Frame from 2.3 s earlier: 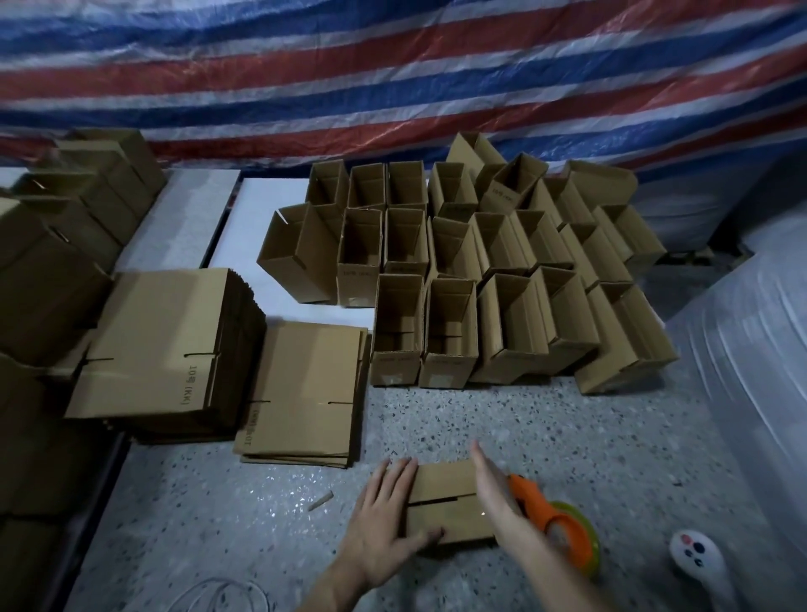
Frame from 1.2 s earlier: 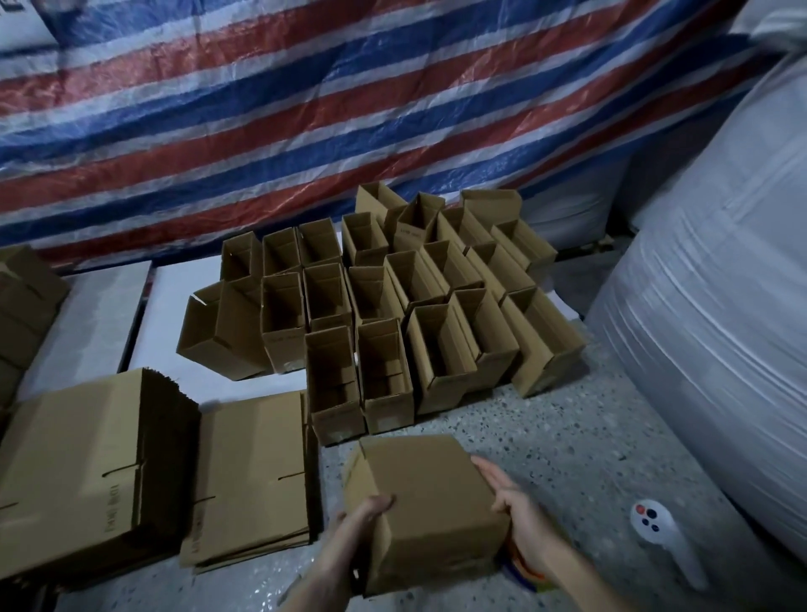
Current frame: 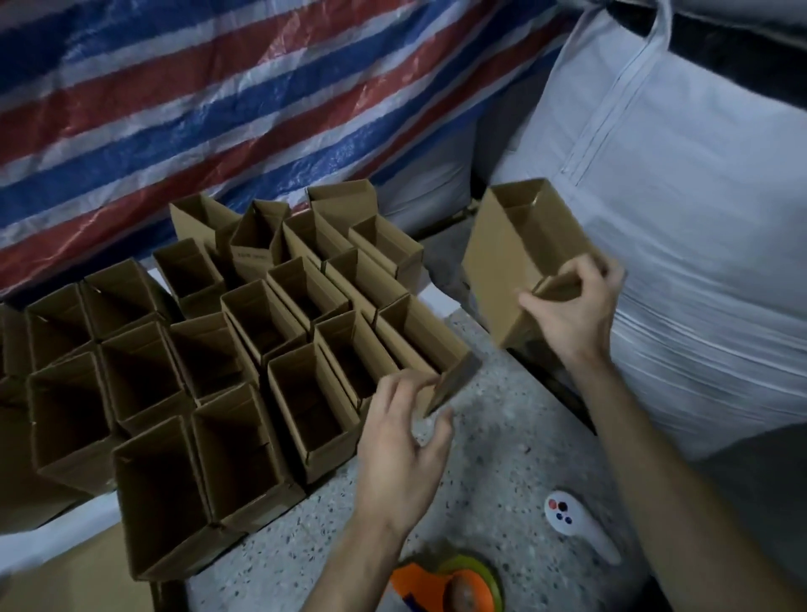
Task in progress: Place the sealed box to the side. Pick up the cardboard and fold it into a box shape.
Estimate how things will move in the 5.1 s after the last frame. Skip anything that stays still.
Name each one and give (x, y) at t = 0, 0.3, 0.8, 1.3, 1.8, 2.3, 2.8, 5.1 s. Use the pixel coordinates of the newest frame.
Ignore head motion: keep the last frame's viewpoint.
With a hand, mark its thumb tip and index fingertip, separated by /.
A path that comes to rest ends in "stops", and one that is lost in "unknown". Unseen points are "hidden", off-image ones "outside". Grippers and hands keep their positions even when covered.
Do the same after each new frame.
small brown cardboard box: (530, 259) (506, 302) (444, 292) stops
small brown cardboard box: (76, 578) (76, 578) (76, 578) (76, 578) (76, 578) outside outside outside
left hand: (454, 404)/(442, 376) (389, 385)/(388, 370) (322, 462)/(320, 455) (248, 456)/(241, 435) outside outside outside outside
right hand: (513, 294)/(555, 284) (492, 311)/(516, 302) (460, 333)/(458, 322) (432, 312)/(426, 292) (248, 596)/(222, 607) outside outside outside/(300, 581)

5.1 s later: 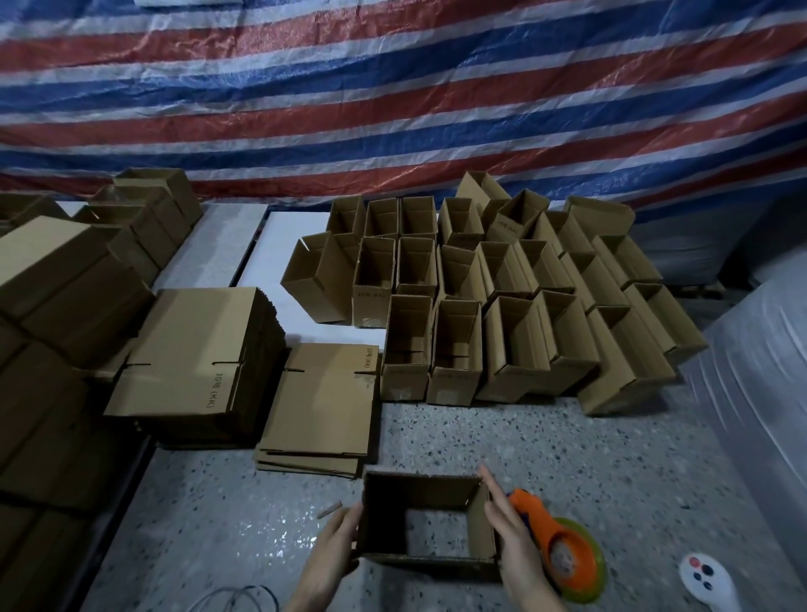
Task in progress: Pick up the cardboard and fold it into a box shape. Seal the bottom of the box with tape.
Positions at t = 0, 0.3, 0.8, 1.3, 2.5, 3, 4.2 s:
left hand: (364, 501)/(371, 520) (363, 505)/(366, 514) (361, 511)/(361, 515) (367, 527)/(366, 533) (395, 578)/(385, 523) (398, 539)/(360, 513) (404, 544)/(392, 499)
right hand: (496, 444)/(494, 416) (474, 518)/(485, 506) (435, 519)/(464, 521) (455, 516)/(468, 520) (466, 571)/(461, 497) (456, 529)/(458, 501) (470, 545)/(462, 513)

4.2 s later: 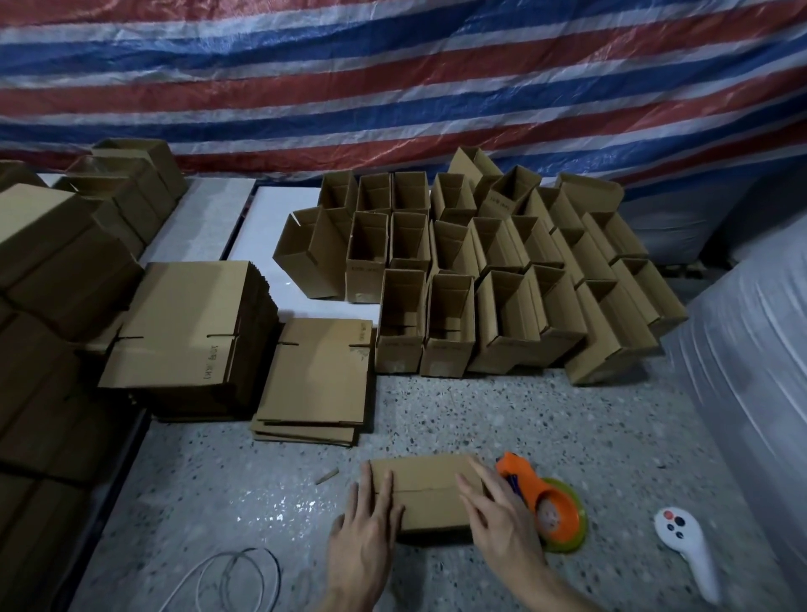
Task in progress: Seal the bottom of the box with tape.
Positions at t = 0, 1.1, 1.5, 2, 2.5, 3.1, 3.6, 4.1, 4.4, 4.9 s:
orange and blue tape dispenser: (545, 503) (510, 429) (434, 472) (424, 479) (416, 483) (434, 483) (432, 482) (451, 482) (547, 470) (599, 477)
left hand: (402, 503)/(389, 463) (410, 524)/(386, 465) (407, 529)/(395, 478) (382, 487)/(396, 485) (370, 495)/(380, 495) (358, 514)/(363, 512) (372, 494)/(378, 478) (381, 483)/(378, 486) stops
right hand: (464, 503)/(456, 474) (511, 445)/(516, 447) (437, 465)/(465, 477) (435, 470)/(461, 478) (420, 478)/(449, 483) (424, 474)/(455, 473) (421, 471)/(456, 475) (442, 477)/(471, 482) (540, 466)/(574, 477) (585, 473)/(625, 482)

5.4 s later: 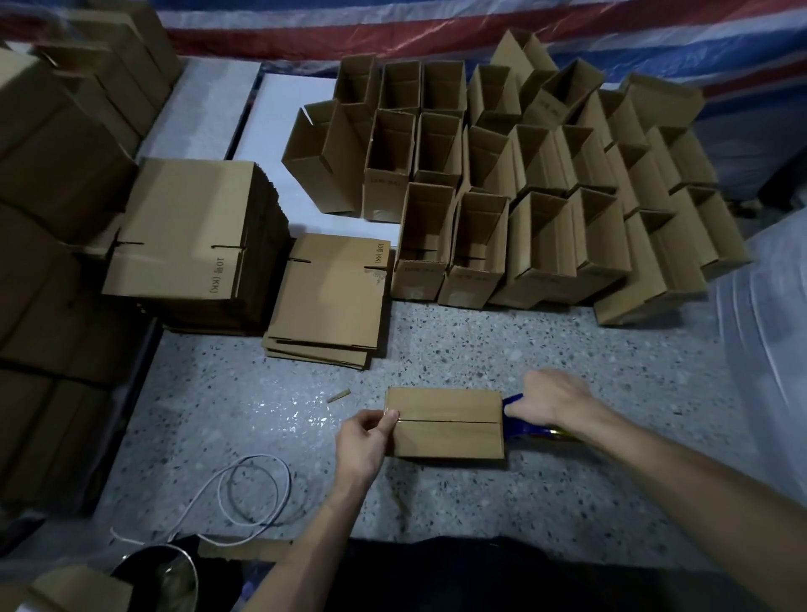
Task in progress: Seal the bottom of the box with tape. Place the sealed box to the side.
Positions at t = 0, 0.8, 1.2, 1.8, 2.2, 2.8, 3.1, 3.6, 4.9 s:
small brown cardboard box: (444, 423) (445, 424) (442, 423) (434, 422) (439, 384) (493, 373) (587, 323) (722, 214) (724, 212)
orange and blue tape dispenser: (532, 423) (539, 430) (547, 441) stops
left hand: (393, 411)/(390, 418) (395, 411)/(393, 419) (395, 412)/(390, 421) (383, 374)/(394, 418) (450, 421)/(394, 359) (494, 403)/(472, 364) (531, 354)/(531, 351) (494, 335)/(498, 339) (488, 242)/(495, 232)
right hand: (508, 409)/(530, 404) (520, 423)/(547, 418) (492, 383)/(495, 408) (489, 408)/(486, 396) (479, 406)/(501, 369) (513, 395)/(525, 387) (662, 342)/(658, 325) outside/(796, 185) (649, 222)/(690, 205)

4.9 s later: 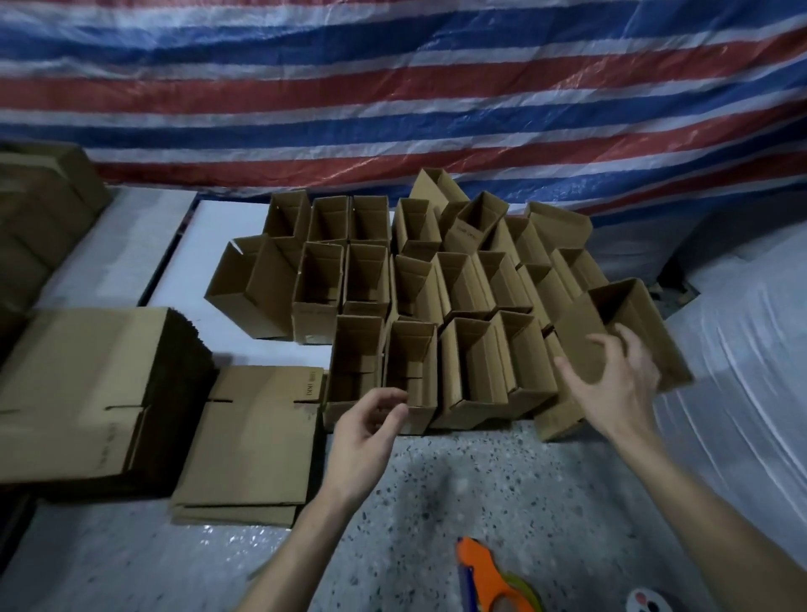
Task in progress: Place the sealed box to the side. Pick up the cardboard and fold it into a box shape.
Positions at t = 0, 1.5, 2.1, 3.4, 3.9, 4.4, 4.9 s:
small brown cardboard box: (252, 435) (237, 431) (192, 500) (354, 609) outside outside outside
left hand: (403, 405)/(410, 392) (307, 482)/(289, 441) (57, 553)/(79, 526) (323, 610)/(264, 543) outside/(288, 561) outside/(297, 574) outside/(287, 596)
right hand: (558, 362)/(590, 342) (458, 568)/(456, 563) (387, 541)/(390, 517) (393, 584)/(409, 576) (426, 595)/(434, 585) (429, 592)/(424, 590) outside

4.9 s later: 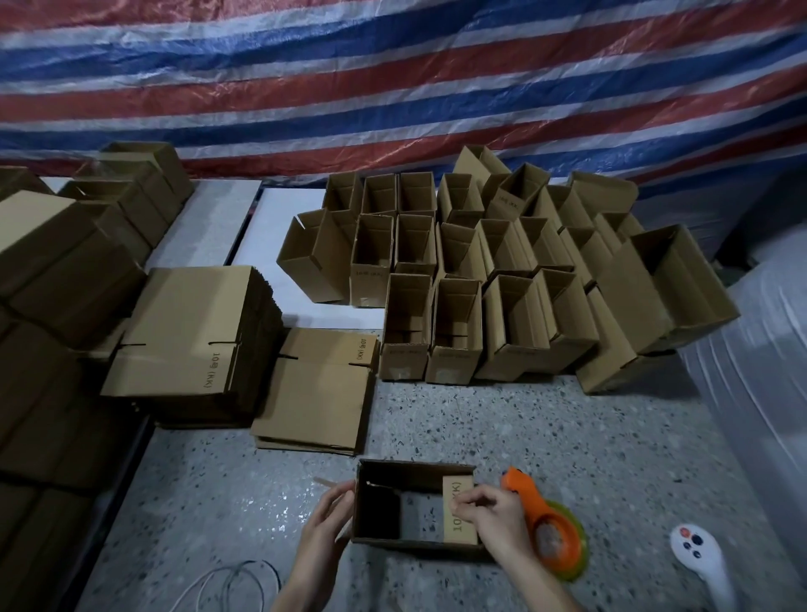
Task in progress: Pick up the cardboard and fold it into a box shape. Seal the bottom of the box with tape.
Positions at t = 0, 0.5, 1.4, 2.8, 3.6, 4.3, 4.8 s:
small brown cardboard box: (416, 507) (419, 508) (418, 512) (428, 485) (423, 487) (425, 497) (414, 498)
orange and blue tape dispenser: (547, 526) (547, 526) (547, 526) (547, 526) (538, 501) (435, 467) (434, 470)
left hand: (354, 497)/(360, 489) (380, 509)/(353, 508) (376, 524)/(377, 493) (403, 511)/(388, 460) (402, 519)/(399, 465) (402, 518)/(408, 478) (377, 468)/(392, 462)
right hand: (450, 514)/(455, 509) (455, 505)/(457, 509) (443, 528)/(452, 501) (452, 500)/(459, 475) (519, 521)/(526, 498) (431, 452)/(454, 470) (428, 459)/(444, 473)

